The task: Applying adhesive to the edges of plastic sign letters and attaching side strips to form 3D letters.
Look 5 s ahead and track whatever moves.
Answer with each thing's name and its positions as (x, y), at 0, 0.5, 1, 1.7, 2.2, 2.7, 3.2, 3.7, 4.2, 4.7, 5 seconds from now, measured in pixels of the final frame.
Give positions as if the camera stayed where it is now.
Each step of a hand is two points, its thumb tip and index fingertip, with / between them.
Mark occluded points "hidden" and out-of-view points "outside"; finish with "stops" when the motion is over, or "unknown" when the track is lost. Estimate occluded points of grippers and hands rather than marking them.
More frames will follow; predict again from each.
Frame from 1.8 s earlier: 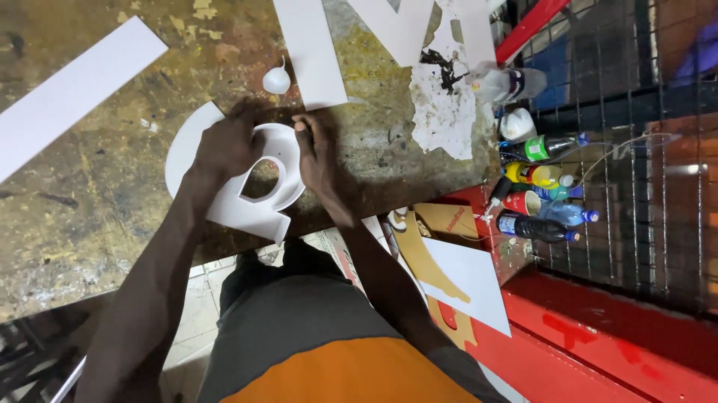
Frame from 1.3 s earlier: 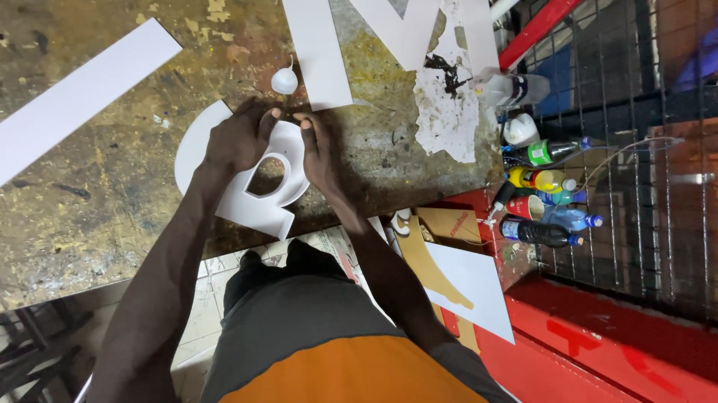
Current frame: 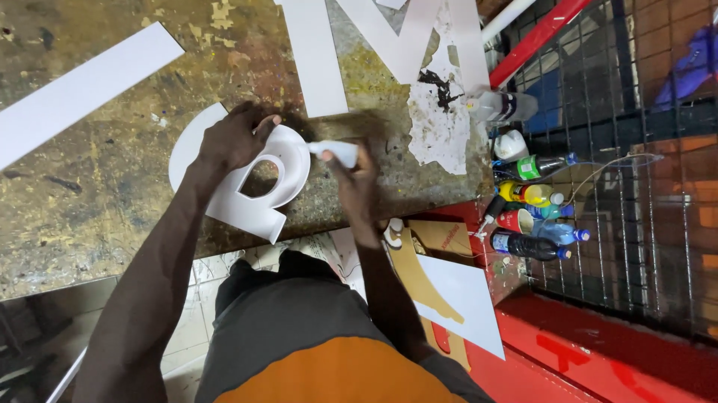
small white glue bottle: (337, 153) (303, 148) (303, 149) (304, 153) (313, 161) (302, 160) (297, 154) (331, 152) (296, 96) (289, 89) (289, 89)
right hand: (320, 154)/(334, 146) (284, 149)/(294, 137) (284, 149)/(293, 138) (287, 152)/(298, 142) (294, 160)/(307, 151) (285, 160)/(296, 150) (277, 156)/(288, 142) (316, 151)/(329, 143) (274, 99)/(283, 86) (282, 109)/(284, 106) (283, 119)/(278, 115)

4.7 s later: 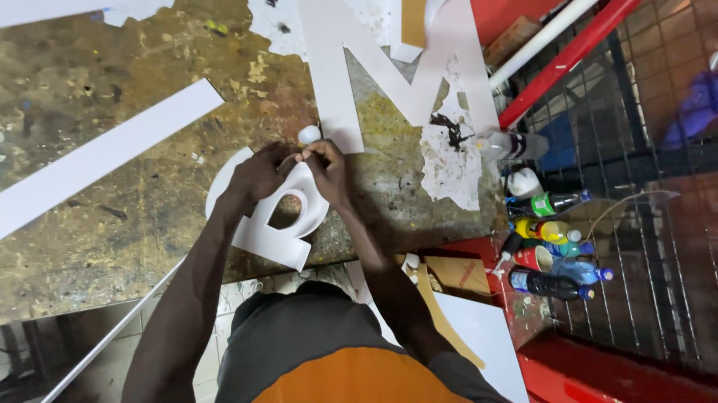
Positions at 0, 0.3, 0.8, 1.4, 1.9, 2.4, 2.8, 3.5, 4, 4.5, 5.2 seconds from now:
white plastic letter a: (265, 209) (266, 210) (266, 210) (262, 211) (252, 209) (252, 193) (252, 190) (252, 187) (252, 196) (253, 198) (254, 204)
long flexible white side strip: (300, 166) (297, 167) (293, 167) (297, 173) (281, 179) (280, 174) (279, 176) (279, 176) (281, 183) stops
left hand: (303, 155)/(296, 158) (301, 152)/(295, 152) (292, 144)/(293, 149) (301, 148)/(293, 163) (269, 177)/(268, 182) (270, 169)/(267, 180) (274, 173)/(269, 178) (276, 174)/(273, 174) (280, 178)/(276, 173) (279, 175)/(275, 177) (278, 176)/(275, 182)
right hand: (305, 150)/(307, 147) (305, 159)/(302, 155) (301, 158)/(299, 156) (309, 168)/(305, 167) (311, 176)/(306, 173) (303, 173)/(299, 175) (309, 180)/(305, 182) (296, 183)/(295, 173) (297, 197)/(290, 169) stops

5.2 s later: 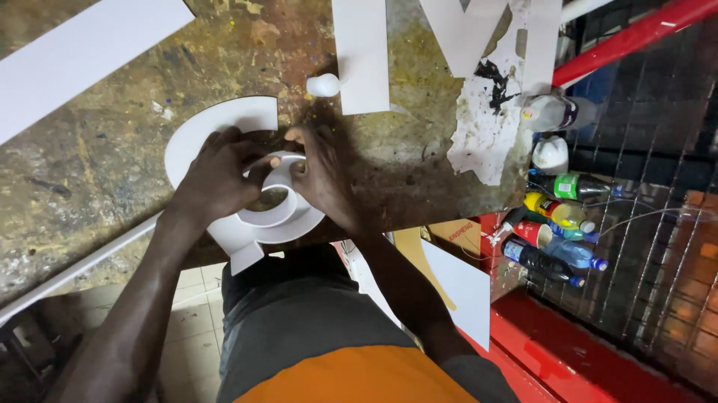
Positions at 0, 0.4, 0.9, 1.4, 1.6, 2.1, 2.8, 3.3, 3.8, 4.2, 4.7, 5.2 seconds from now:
white plastic letter a: (242, 186) (239, 187) (239, 190) (239, 193) (238, 192) (240, 196) (240, 192) (242, 198) (245, 200) (245, 205) (244, 205) (250, 196)
long flexible white side strip: (282, 156) (278, 155) (277, 156) (277, 157) (278, 157) (280, 161) (279, 159) (282, 164) (272, 173) (273, 178) (281, 170) (283, 157)
left hand: (275, 160)/(269, 157) (270, 158)/(271, 153) (276, 162)/(263, 174) (283, 164)/(274, 170) (281, 162)/(272, 167) (281, 158)/(273, 161) (279, 161)/(272, 164) (280, 175)/(272, 174) (276, 175)/(270, 175) (277, 180)/(270, 183) (278, 177)/(269, 185) (281, 163)/(274, 172)
right hand: (297, 166)/(287, 140) (293, 162)/(287, 135) (292, 160)/(285, 134) (287, 159)/(282, 133) (288, 161)/(290, 137) (298, 145)/(299, 133) (295, 136)/(280, 128) (279, 168)/(278, 142) (265, 163)/(236, 132) (274, 166)/(259, 151) (333, 154)/(326, 126) (300, 150)/(289, 146)

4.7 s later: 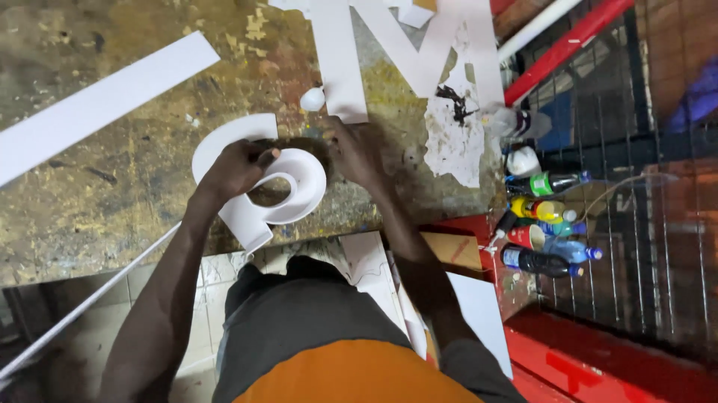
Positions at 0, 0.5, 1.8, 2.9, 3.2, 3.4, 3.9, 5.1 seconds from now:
small white glue bottle: (312, 100) (312, 100) (294, 136) (297, 125) (314, 123) (325, 119) (324, 136) (309, 132)
white plastic letter a: (252, 181) (258, 181) (270, 177) (258, 164) (261, 166) (266, 169) (273, 172) (272, 169)
long flexible white side strip: (283, 152) (285, 149) (276, 153) (265, 144) (268, 147) (265, 146) (263, 166) (260, 166)
left hand: (280, 154)/(273, 170) (283, 149)/(278, 165) (279, 139)/(276, 137) (268, 145)/(270, 152) (268, 143)/(272, 154) (265, 144)/(272, 153) (272, 144)/(276, 149) (266, 144)/(267, 147)
right hand: (326, 146)/(318, 119) (298, 142)/(290, 141) (292, 144)/(304, 132) (289, 130)/(294, 112) (304, 132)/(309, 114) (325, 130)/(325, 106) (310, 137)/(315, 126) (291, 136)/(298, 127)

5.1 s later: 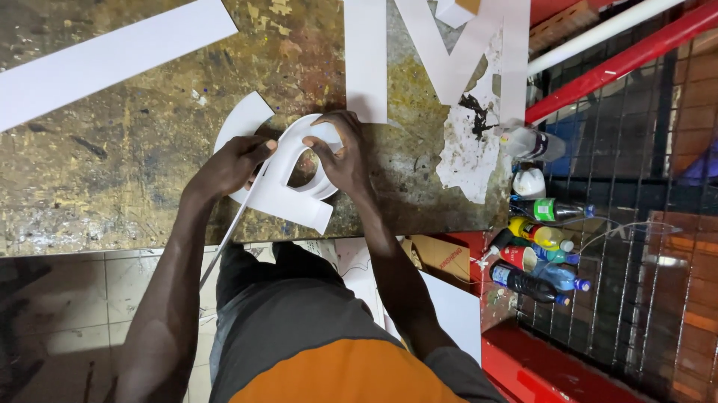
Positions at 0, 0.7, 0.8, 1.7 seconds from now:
left hand: (276, 142)/(275, 142) (275, 143)/(277, 140) (276, 143)/(277, 141) (283, 144)/(281, 169)
right hand: (305, 138)/(313, 129) (316, 132)/(325, 124) (317, 131)/(326, 124) (305, 140)/(315, 130)

